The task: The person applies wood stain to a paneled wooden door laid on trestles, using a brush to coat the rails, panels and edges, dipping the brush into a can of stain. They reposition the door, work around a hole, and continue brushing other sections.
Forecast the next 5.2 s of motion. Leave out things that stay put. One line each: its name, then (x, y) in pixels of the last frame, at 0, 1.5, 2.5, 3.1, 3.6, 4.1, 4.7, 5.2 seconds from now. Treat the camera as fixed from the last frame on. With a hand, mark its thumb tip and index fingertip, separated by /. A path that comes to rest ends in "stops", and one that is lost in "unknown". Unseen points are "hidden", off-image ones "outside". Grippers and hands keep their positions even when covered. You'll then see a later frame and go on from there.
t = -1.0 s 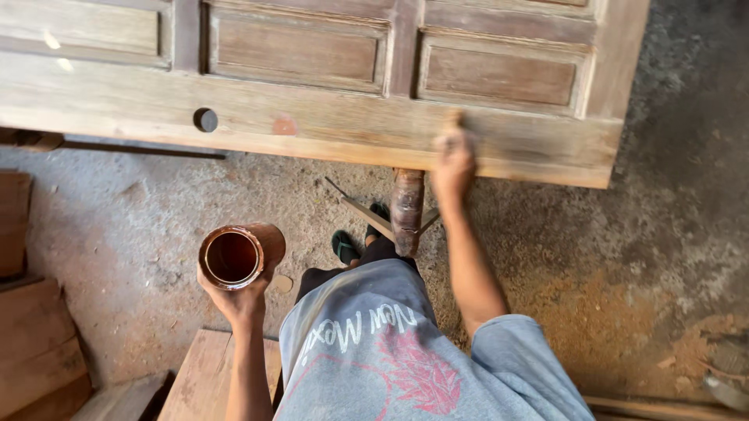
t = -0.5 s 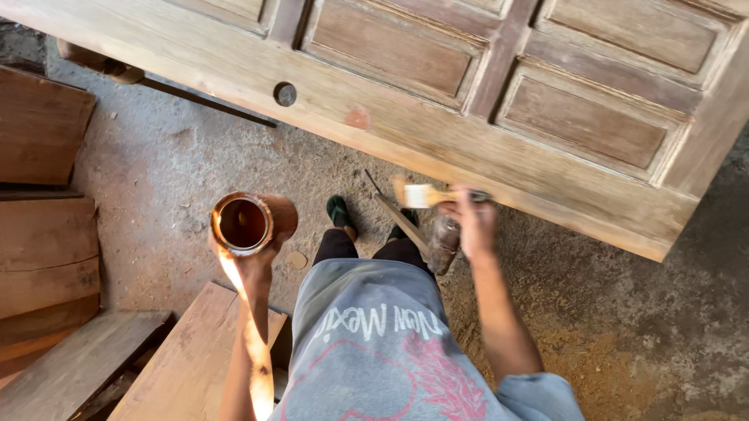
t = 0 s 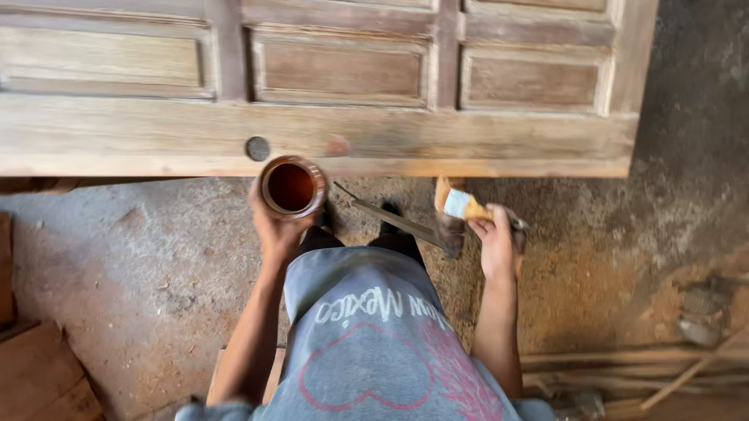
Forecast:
open can of wood stain: (291, 188) (180, 278) outside outside outside outside outside outside
wooden-handled paintbrush: (470, 208) (405, 224) (78, 150) outside (98, 149) outside outside outside
left hand: (318, 205)/(264, 173) (230, 274)/(166, 254) outside outside outside outside outside outside
right hand: (500, 211)/(493, 207) (443, 210)/(424, 212) (89, 116)/(89, 131) outside (118, 140)/(109, 141) outside outside/(13, 167) outside/(17, 131)

